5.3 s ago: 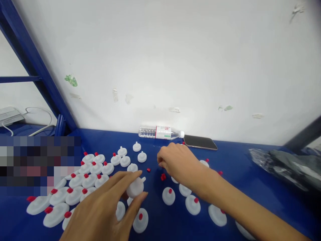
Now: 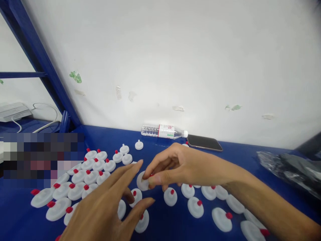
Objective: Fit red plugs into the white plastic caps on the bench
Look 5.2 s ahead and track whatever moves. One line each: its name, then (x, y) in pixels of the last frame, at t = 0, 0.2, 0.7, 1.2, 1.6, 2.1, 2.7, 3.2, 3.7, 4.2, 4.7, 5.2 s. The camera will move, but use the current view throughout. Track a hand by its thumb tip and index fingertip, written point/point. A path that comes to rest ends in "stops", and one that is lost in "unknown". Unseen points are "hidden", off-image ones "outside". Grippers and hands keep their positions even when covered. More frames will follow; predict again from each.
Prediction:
white plastic cap: (143, 181) (154, 183) (153, 187) stops
white plastic cap: hidden (134, 168) (134, 168) (131, 165) (128, 181) (130, 184) (131, 183) (133, 187) (151, 169) (163, 179) (163, 184) (163, 184)
small red plug: hidden hidden (170, 179) (170, 179) (170, 179) (163, 176) (151, 171) hidden hidden hidden (164, 178) (164, 178)
left hand: (142, 187)/(139, 164) (136, 180)/(134, 159) (111, 180)/(130, 170) (110, 175)/(115, 160) (129, 182)/(129, 168) (134, 184)/(133, 170) (131, 185)/(134, 168) (137, 187)/(137, 173) (144, 187)/(137, 157) (128, 177)/(134, 167) unknown
right hand: (152, 185)/(142, 184) (156, 178)/(150, 185) (151, 170)/(151, 172) (134, 160)/(134, 166) (161, 171)/(159, 176) (183, 178)/(170, 181) (151, 178)/(145, 170) (139, 189)/(142, 178) (152, 174)/(149, 180) (164, 179)/(160, 186) (157, 166)/(163, 178) (138, 141)/(138, 141)

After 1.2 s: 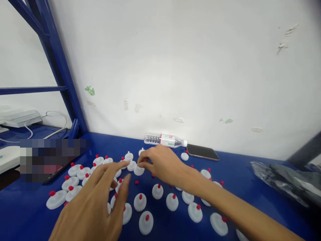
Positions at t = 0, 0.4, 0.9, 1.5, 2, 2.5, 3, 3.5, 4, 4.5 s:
white plastic cap: (139, 169) (137, 183) (138, 186) (138, 186) (142, 187) (157, 172) (166, 184) (165, 189) stops
white plastic cap: (141, 152) (141, 152) (141, 152) (141, 152) (141, 152) (141, 152) (141, 152) (141, 152) (142, 152) (141, 186)
small red plug: (171, 185) (171, 185) (166, 181) (158, 174) hidden hidden hidden (167, 183) stops
left hand: (124, 176)/(126, 164) (138, 184)/(137, 172) (142, 186)/(139, 174) (138, 187)/(140, 173) (144, 189)/(144, 177) (152, 188)/(145, 162) (139, 179)/(142, 172) unknown
right hand: (141, 166)/(141, 171) (165, 176)/(162, 180) (183, 184)/(171, 186) (158, 180)/(153, 173) (151, 186)/(151, 179) (159, 176)/(155, 182) (167, 183)/(163, 190) (162, 171)/(166, 182) (142, 148)/(142, 149) (151, 169)/(147, 175)

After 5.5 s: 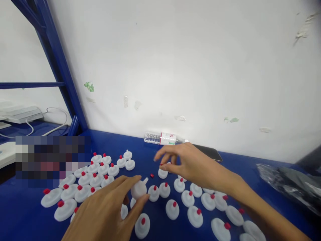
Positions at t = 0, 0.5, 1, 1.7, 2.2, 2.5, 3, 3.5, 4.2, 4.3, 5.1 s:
white plastic cap: (138, 189) (138, 189) (145, 178) (146, 184) stops
white plastic cap: (130, 165) (130, 165) (130, 165) (128, 165) (123, 175) (122, 176) (125, 176) (126, 176) (152, 167) stops
white plastic cap: (127, 155) (127, 155) (127, 155) (127, 155) (127, 155) (127, 155) (127, 155) (127, 155) (127, 155) (127, 155) (123, 169)
small red plug: (152, 175) (152, 175) (152, 175) (152, 175) (152, 175) hidden hidden hidden (152, 162) stops
left hand: (140, 191)/(140, 177) (142, 189)/(143, 186) (129, 174)/(126, 158) (108, 170)/(113, 163) (124, 176)/(126, 166) (119, 177)/(121, 165) (124, 180)/(124, 165) (128, 175)/(129, 167) (114, 163)/(104, 141) (113, 164)/(105, 142) (115, 171)/(120, 161)
right hand: (163, 167)/(155, 165) (143, 187)/(141, 185) (148, 175)/(145, 177) (128, 163)/(129, 155) (134, 161)/(130, 164) (155, 172)/(150, 173) (153, 151)/(147, 155) (130, 168)/(125, 167) (152, 167)/(152, 161) (146, 159)/(147, 151) (125, 154)/(123, 163)

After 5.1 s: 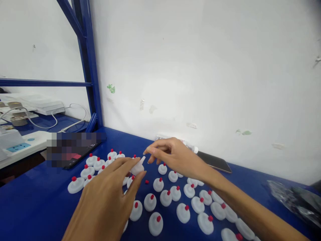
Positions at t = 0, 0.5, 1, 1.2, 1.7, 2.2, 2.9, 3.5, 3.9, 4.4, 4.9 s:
white plastic cap: (137, 167) (132, 165) (139, 172) (142, 175) (145, 176) (142, 172) (149, 171) stops
small red plug: (147, 181) (149, 173) (152, 163) (152, 163) (152, 163) (152, 163) (151, 165) stops
left hand: (139, 168)/(141, 159) (133, 166)/(135, 157) (141, 172)/(146, 166) (142, 174)/(148, 165) (145, 175)/(152, 167) (143, 172)/(149, 165) (144, 166)/(144, 154) (149, 169)/(149, 159) (142, 161)/(139, 157) (97, 148)/(94, 148) (55, 184)/(66, 180)
right hand: (148, 153)/(145, 161) (155, 175)/(148, 179) (151, 161)/(149, 165) (152, 162)/(151, 165) (151, 161)/(149, 164) (151, 165)/(149, 166) (147, 164)/(148, 171) (195, 140)/(196, 151) (248, 156)/(240, 169) (234, 166)/(232, 180) (234, 167)/(232, 182)

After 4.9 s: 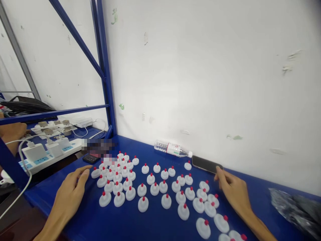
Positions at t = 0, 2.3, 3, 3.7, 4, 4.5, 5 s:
right hand: (217, 168)/(217, 183) (208, 175)/(209, 182) stops

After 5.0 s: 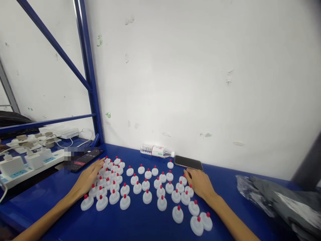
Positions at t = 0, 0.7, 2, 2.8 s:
bunch of white caps with red plugs: (107, 182) (115, 181) (130, 187) (131, 188)

